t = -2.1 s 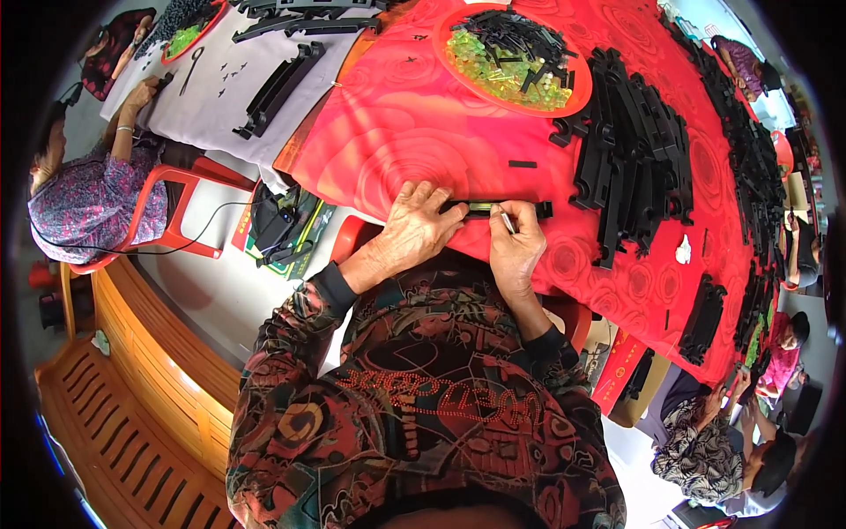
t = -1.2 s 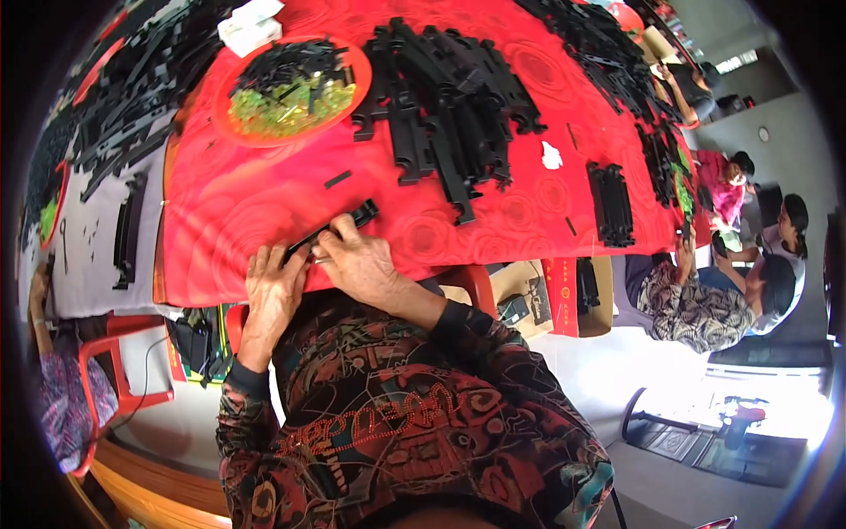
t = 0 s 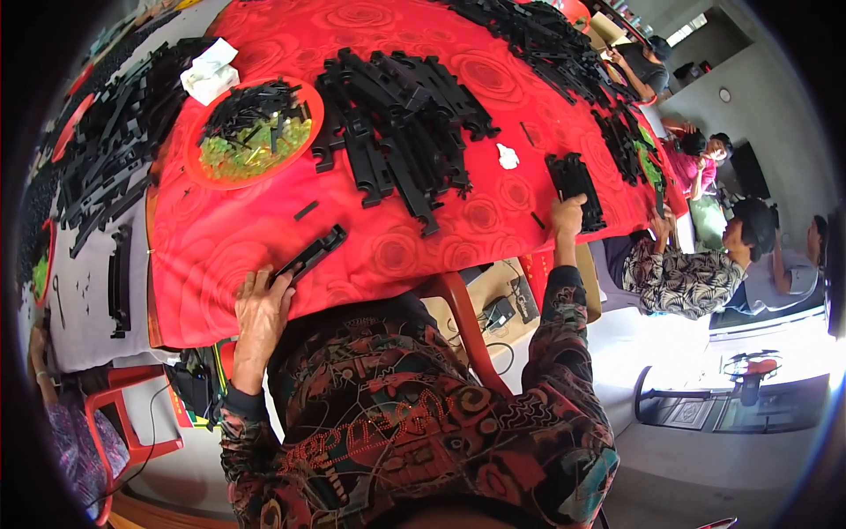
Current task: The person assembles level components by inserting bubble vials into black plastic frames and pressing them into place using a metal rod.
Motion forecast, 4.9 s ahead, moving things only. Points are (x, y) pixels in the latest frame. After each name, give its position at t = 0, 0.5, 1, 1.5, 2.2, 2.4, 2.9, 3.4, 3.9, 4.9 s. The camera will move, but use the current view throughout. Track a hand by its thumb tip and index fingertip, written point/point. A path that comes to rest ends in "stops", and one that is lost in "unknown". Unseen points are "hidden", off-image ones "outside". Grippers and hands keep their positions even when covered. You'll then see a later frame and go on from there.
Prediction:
black plastic level frame: (303, 259) (292, 272) (285, 278) (281, 282) (282, 279) (282, 284) (278, 283) (272, 290) (268, 293) (275, 285)
thin metal rod: (458, 201) (536, 167) (320, 231) (291, 271) (288, 273) (319, 204) (300, 209) (284, 271) (281, 271) (356, 183)
left hand: (287, 292)/(288, 269) (287, 300)/(285, 280) (282, 311)/(280, 290) (289, 306)/(286, 286) (288, 300)/(289, 287) (287, 308)/(285, 286) (283, 312)/(260, 292) stops
right hand: (553, 197)/(581, 199) (524, 164)/(526, 162) (345, 228)/(332, 217) (318, 262)/(313, 252) (310, 258)/(305, 253) (335, 202)/(335, 196) (304, 202)/(304, 198) (294, 269)/(293, 258) (289, 269)/(292, 259) (351, 179)/(361, 178)

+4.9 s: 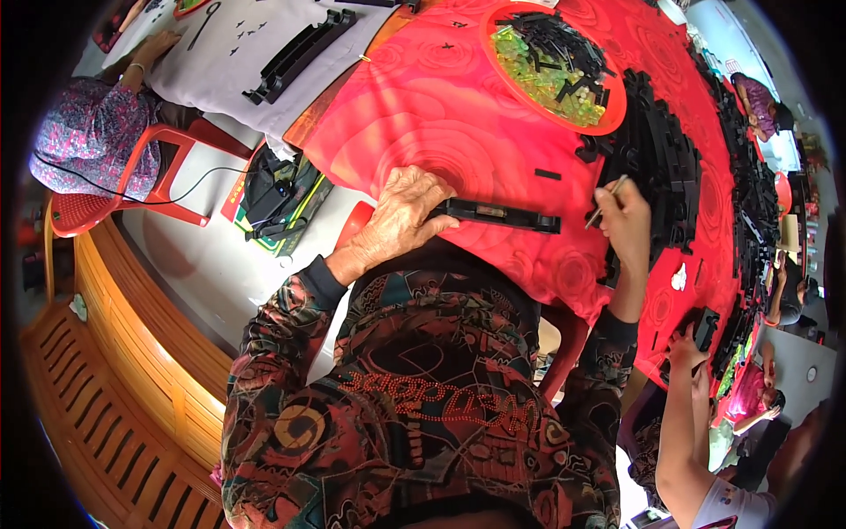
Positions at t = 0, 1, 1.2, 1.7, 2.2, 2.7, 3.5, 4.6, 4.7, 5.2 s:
black plastic level frame: (492, 213) (496, 215) (513, 221) (513, 221) (513, 221) (490, 218) (489, 221) (481, 227) stops
thin metal rod: (607, 201) hidden hidden hidden (584, 198) stops
small black plastic strip: (547, 175) (548, 176) (543, 196) (538, 198) (527, 209) (499, 219) (508, 217) (477, 218) (476, 218) (481, 212)
left hand: (454, 229)/(451, 195) (457, 225)/(452, 190) (489, 208)/(487, 177) (511, 199)/(507, 194) (496, 212)/(499, 179) (443, 228)/(456, 200) (442, 227)/(450, 206) (453, 223)/(452, 200) (451, 221)/(452, 200) (464, 215)/(465, 207)
right hand: (600, 191)/(605, 197) (553, 182)/(563, 180) (551, 202)/(558, 199) (551, 198)/(557, 194) (541, 207)/(550, 207) (516, 219)/(524, 223) (524, 217)/(532, 220) (492, 212)/(505, 216) (492, 212)/(504, 216) (499, 204)/(513, 208)

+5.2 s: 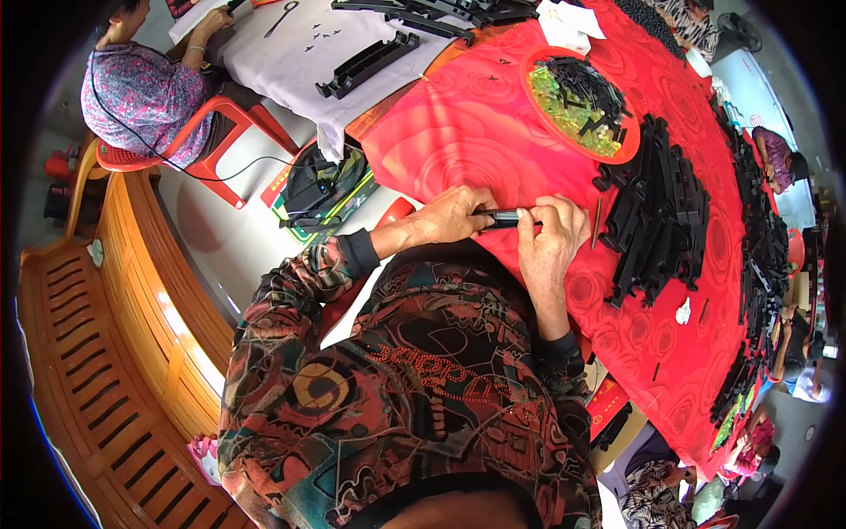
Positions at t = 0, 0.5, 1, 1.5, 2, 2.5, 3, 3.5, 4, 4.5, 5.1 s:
black plastic level frame: (505, 218) (520, 215) (541, 218) (542, 209) (548, 210) (548, 213) (552, 209) (526, 207) (520, 218) (513, 217) (514, 213)
small black plastic strip: (505, 216) (519, 214) (529, 219) (531, 207) (534, 209) (534, 212) (535, 209) (517, 206) hidden hidden hidden
left hand: (490, 222)/(490, 216) (507, 220)/(503, 213) (518, 226)/(511, 221) (517, 213)/(509, 210) (517, 215)/(508, 211) (527, 216)/(514, 215) (521, 216)/(512, 216) (500, 207)/(496, 208) (502, 217)/(486, 212) (501, 215)/(483, 206) (504, 210)/(496, 199)
right hand: (521, 213)/(532, 217) (537, 211)/(554, 209) (536, 221)/(550, 209) (540, 207)/(550, 203) (547, 209)/(556, 206) (548, 213)/(557, 210) (540, 212)/(553, 205) (585, 223)/(601, 205) (537, 221)/(544, 207) (525, 219)/(532, 213) (529, 215)/(534, 204)

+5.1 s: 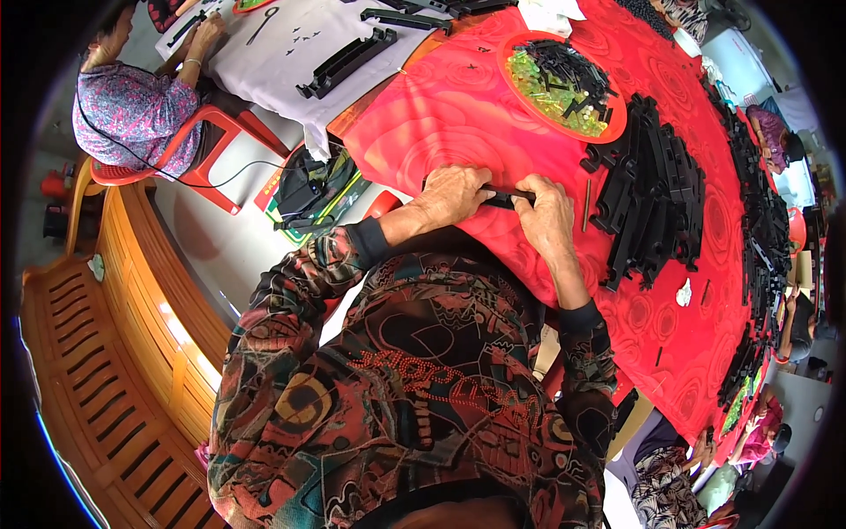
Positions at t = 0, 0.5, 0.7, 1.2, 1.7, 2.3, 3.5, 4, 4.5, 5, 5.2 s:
black plastic level frame: (497, 198) (496, 196) (496, 195) (496, 194) (498, 195) (476, 178) (467, 192) (470, 195) (468, 206) stops
thin metal rod: (586, 206) (586, 206) (586, 206) (586, 206) (586, 206) (588, 187) (543, 196) (519, 214) (499, 219) stops
left hand: (489, 197)/(481, 186) (495, 199)/(484, 187) (497, 199)/(484, 187) (501, 199)/(484, 186) (496, 201)/(484, 185) (478, 177)/(468, 180) (468, 177)/(442, 160) (453, 202)/(465, 198) (452, 217)/(470, 212) stops
right hand: (515, 201)/(520, 189) (516, 199)/(522, 190) (516, 199)/(523, 191) (513, 200)/(520, 190) (516, 199)/(523, 189) (590, 186)/(596, 187) (545, 204)/(548, 203) (530, 222)/(532, 215) (507, 227)/(516, 220) stops

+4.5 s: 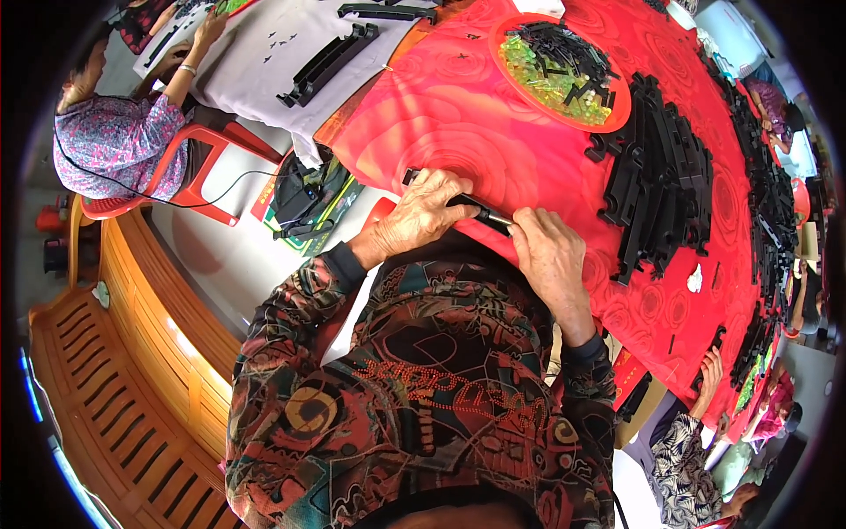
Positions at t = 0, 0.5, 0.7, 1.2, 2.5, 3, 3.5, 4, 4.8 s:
black plastic level frame: (471, 206) (471, 206) (473, 205) (472, 199) (477, 188) (485, 192) (484, 190) (501, 164) (473, 152)
thin metal rod: (505, 222) (501, 218) (503, 217) (500, 215) (494, 244) (551, 208) (541, 186) hidden hidden
left hand: (454, 219)/(473, 213) (453, 220)/(471, 208) (455, 219)/(472, 208) (460, 214)/(472, 203) (468, 173)/(441, 173) (480, 149)/(457, 150) (486, 136)/(470, 126) (484, 116)/(464, 107) (445, 119)/(425, 115)
right hand: (513, 229)/(522, 221) (508, 224)/(519, 220) (507, 226)/(518, 221) (506, 221)/(512, 209) (507, 244)/(514, 240) (541, 212)/(544, 220) (527, 197)/(544, 180) (524, 196)/(532, 190) (490, 172)/(517, 183)

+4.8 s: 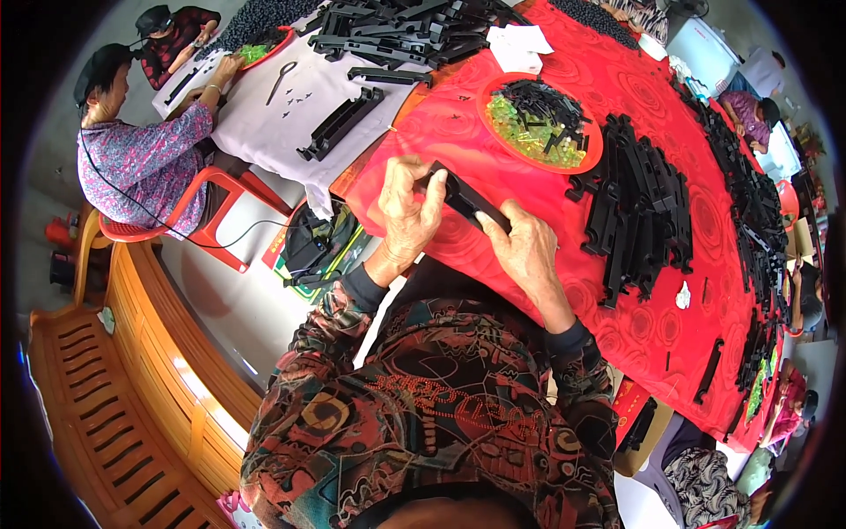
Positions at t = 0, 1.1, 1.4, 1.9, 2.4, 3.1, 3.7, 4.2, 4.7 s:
black plastic level frame: (465, 200) (481, 224) (483, 232) (500, 232) (517, 223) (535, 223) (497, 231) (481, 237) (486, 237)
thin metal rod: hidden (546, 236) (546, 236) (546, 236) (546, 236) hidden hidden (527, 223) (538, 229)
left hand: (441, 173)/(425, 169) (471, 208)/(462, 200) (473, 214)/(463, 206) (474, 177)/(470, 177) (503, 231)/(512, 214) (512, 232)/(527, 214) (498, 230)/(487, 224) (488, 247)/(494, 230) (482, 260)/(495, 236)
right hand: (481, 216)/(505, 225) (486, 241)/(500, 244) (485, 247)/(499, 248) (495, 235)/(493, 244) (510, 244)/(512, 225) (511, 249)/(523, 221) (540, 240)/(541, 226) (540, 239)/(546, 224) (547, 240)/(554, 233)

